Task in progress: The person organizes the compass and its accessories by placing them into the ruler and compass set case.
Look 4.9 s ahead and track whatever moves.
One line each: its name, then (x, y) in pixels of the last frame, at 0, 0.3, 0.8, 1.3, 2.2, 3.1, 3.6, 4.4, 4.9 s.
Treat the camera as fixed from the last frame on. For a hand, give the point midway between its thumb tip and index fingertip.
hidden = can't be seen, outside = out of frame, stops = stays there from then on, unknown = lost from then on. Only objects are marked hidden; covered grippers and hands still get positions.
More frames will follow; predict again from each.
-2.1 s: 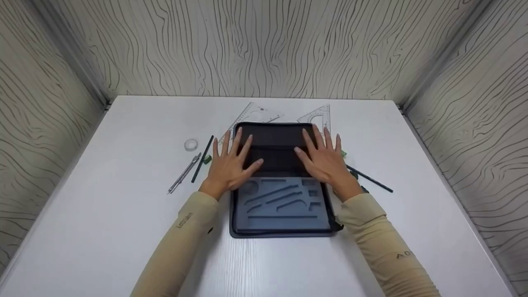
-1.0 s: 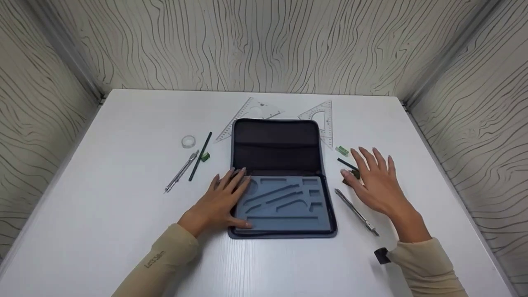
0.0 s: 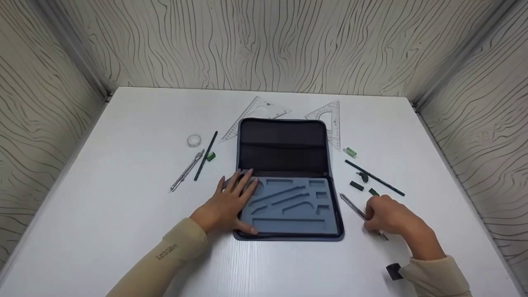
silver metal compass: (362, 215) (363, 217) (368, 213) (350, 201) (311, 189) (277, 196) stops
right hand: (374, 231) (375, 232) (381, 229) (362, 214) (327, 200) (293, 202) (295, 203) (291, 205) (289, 203)

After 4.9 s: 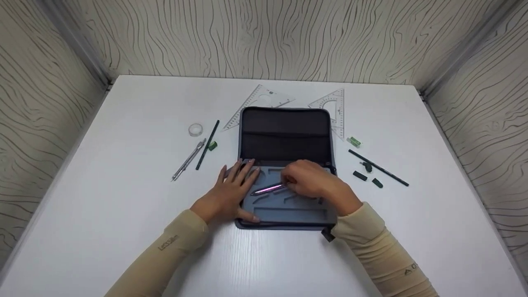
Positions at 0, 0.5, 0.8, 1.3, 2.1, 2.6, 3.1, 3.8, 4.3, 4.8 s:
dark green pencil: (379, 167) (379, 167) (379, 167) (379, 167) (379, 167) (379, 167) (376, 167) (382, 158) (359, 158) (331, 168)
right hand: (292, 192) (293, 191) (298, 188) (316, 167) (365, 164) (381, 172) (388, 177) (390, 168) (369, 169) (343, 179)

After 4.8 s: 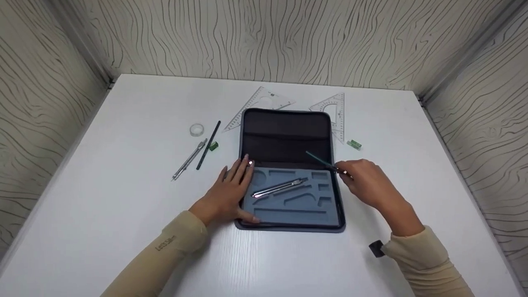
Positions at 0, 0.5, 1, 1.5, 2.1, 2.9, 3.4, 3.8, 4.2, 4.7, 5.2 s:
dark green pencil: (334, 168) (317, 184) (305, 196) (292, 209) (290, 214) stops
right hand: (343, 181) (327, 197) (314, 210) (304, 221) (301, 227) (300, 227) (303, 226) (320, 208) (349, 183) (371, 173) (370, 177)

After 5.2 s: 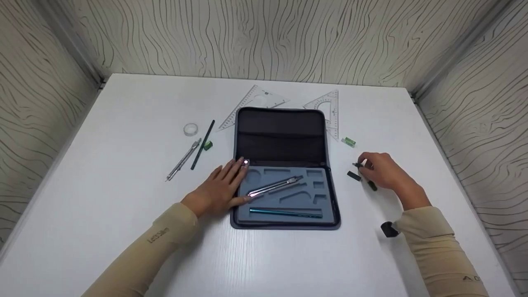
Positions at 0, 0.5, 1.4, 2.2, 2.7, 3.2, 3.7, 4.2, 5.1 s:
green angled compass attachment: (359, 165) (358, 166) (330, 178) (319, 197) stops
right hand: (365, 174) (366, 176) (340, 188) (328, 207) (329, 206) (331, 207) (359, 184) (374, 188) (374, 193)

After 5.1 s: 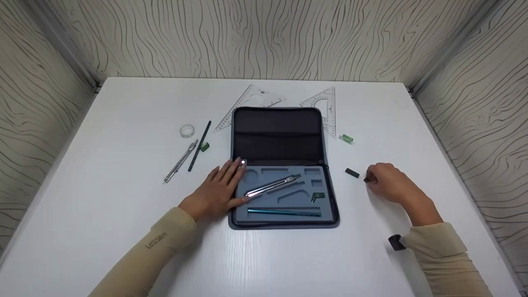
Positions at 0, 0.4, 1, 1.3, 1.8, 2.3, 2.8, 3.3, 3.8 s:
small green cap: (369, 179) (368, 178) (363, 171) (340, 166) (288, 168) (281, 171) stops
right hand: (373, 189) (372, 190) (368, 182) (345, 177) (292, 178) (288, 179) (298, 177) (332, 164) (359, 179)

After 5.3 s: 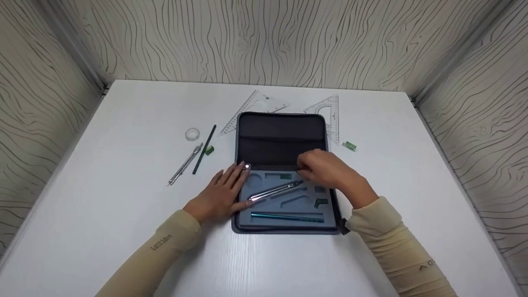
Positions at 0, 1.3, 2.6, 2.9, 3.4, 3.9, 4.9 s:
dark green rectangular lead box: (300, 167) (271, 176) stops
right hand: (306, 180) (279, 184) (281, 180) (294, 171) (328, 144) (350, 150) (350, 159)

